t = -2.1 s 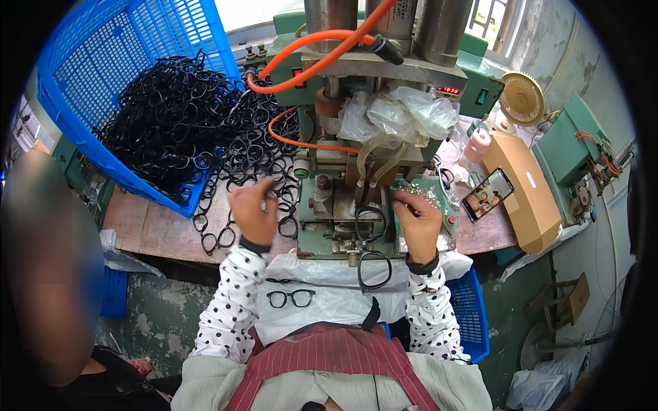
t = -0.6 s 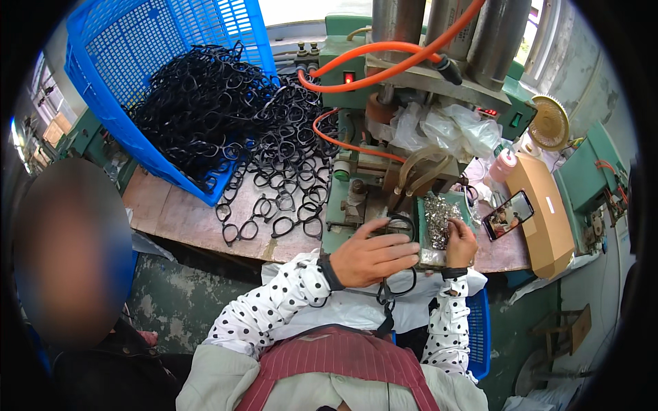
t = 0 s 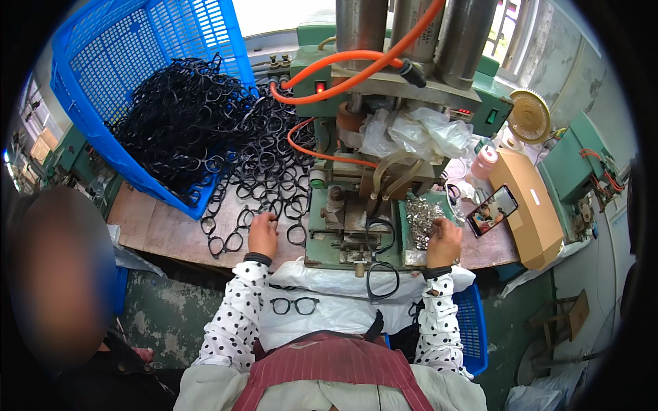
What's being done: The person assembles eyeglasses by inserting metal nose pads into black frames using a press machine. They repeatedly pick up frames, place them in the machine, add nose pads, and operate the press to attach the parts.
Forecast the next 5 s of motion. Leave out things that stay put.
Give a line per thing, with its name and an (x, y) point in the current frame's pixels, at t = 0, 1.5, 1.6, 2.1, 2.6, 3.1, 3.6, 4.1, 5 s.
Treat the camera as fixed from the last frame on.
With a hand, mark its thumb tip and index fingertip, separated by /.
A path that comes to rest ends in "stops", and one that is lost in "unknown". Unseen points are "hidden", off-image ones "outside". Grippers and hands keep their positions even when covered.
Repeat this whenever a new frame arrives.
black eyeglass frame: (257, 216) (380, 260) (383, 259) (381, 261) (381, 261) (381, 261) hidden hidden hidden
black eyeglass frame: hidden hidden hidden hidden (268, 210) (367, 233) (378, 267) (384, 259) (382, 262)
left hand: (277, 223)/(274, 219) (372, 270)/(397, 260) (375, 269)/(400, 260) (290, 229)/(296, 223) (267, 211)/(269, 206) (373, 261)/(391, 250) (370, 275)/(394, 266) (376, 270)/(399, 260) (285, 174)/(283, 170)
right hand: (436, 227)/(436, 222) (426, 232)/(432, 225) (430, 228)/(433, 227) (439, 225)/(441, 221) (428, 224)/(428, 220) (390, 222)/(390, 211) (382, 211)/(402, 190) (426, 228)/(430, 226) (435, 230)/(438, 225)

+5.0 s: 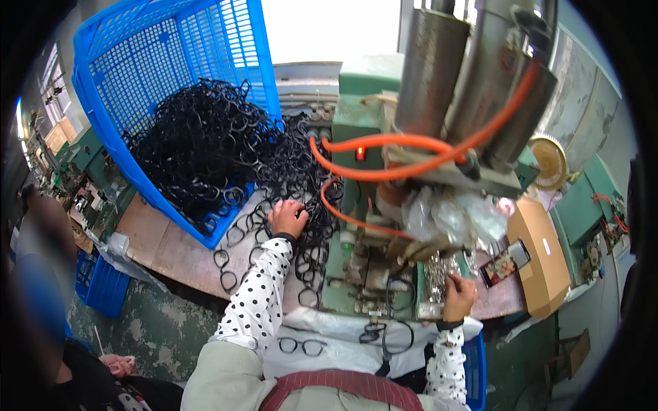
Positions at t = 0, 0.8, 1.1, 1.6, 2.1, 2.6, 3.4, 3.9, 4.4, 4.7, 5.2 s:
black eyeglass frame: hidden (318, 262) (381, 291) (392, 305) (393, 303) (393, 303) hidden hidden hidden hidden hidden
black eyeglass frame: hidden hidden hidden hidden (307, 257) (324, 266) (295, 251) (395, 314) stops
left hand: (304, 213)/(301, 208) (319, 264)/(322, 256) (381, 326)/(400, 319) (394, 324)/(407, 311) (304, 241)/(308, 240) (310, 245)/(317, 263) (297, 244)/(299, 245) (386, 319)/(408, 313) (386, 320)/(409, 314) (362, 310)/(368, 300) (292, 241)/(286, 234)
right hand: (448, 280)/(452, 276) (394, 269)/(415, 253) (401, 264)/(424, 245) (444, 283)/(450, 281) (451, 274)/(453, 273) (446, 272)/(448, 269) (394, 267)/(414, 244) (456, 269)/(468, 261) (444, 274)/(446, 274) (449, 275)/(450, 273) (438, 273)/(438, 266)

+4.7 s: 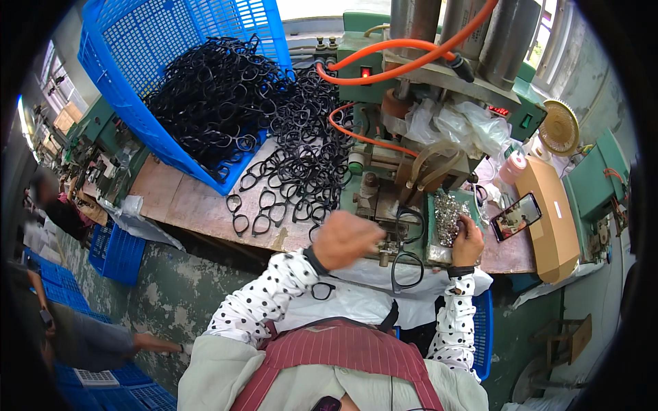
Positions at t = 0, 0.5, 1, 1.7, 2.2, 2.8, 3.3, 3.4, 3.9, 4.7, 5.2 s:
black eyeglass frame: hidden hidden (283, 169) (357, 155) (356, 159) (407, 248) (409, 249) (407, 249) (407, 249) (407, 249) hidden
black eyeglass frame: hidden hidden hidden hidden hidden hidden hidden hidden hidden (352, 218) (404, 251)
left hand: (372, 247)/(378, 234) (304, 185)/(298, 178) (284, 170)/(282, 169) (357, 165)/(363, 153) (354, 159)/(362, 154) (398, 257)/(420, 246) (397, 268)/(418, 249) (371, 237)/(373, 216) (318, 167)/(308, 169) (352, 209)/(354, 194) (403, 263)/(420, 246)
right hand: (461, 222)/(461, 220) (449, 217)/(449, 210) (412, 210)/(424, 195) (402, 204)/(424, 183) (399, 203)/(419, 185) (463, 223)/(471, 220) (464, 222)/(465, 221) (457, 222)/(459, 220) (466, 225)/(468, 223) (407, 207)/(421, 193) (461, 208)/(472, 201)

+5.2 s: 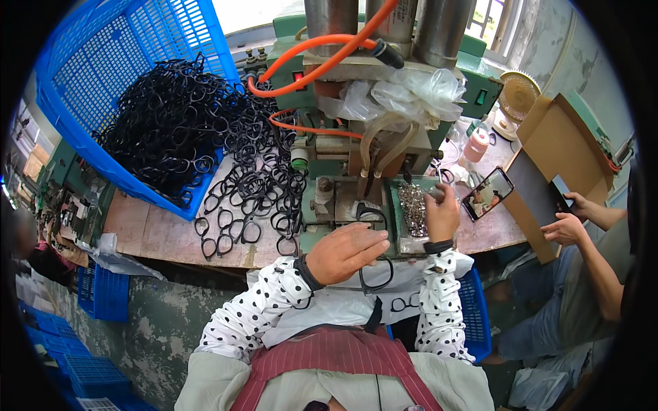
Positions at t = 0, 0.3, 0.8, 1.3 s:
left hand: (373, 262)/(386, 243) (375, 260)/(389, 243) (284, 207)/(269, 196) (260, 195)/(254, 200)
right hand: (428, 196)/(438, 186) (421, 213)/(426, 208) (432, 211)/(432, 206) (405, 202)/(405, 193)

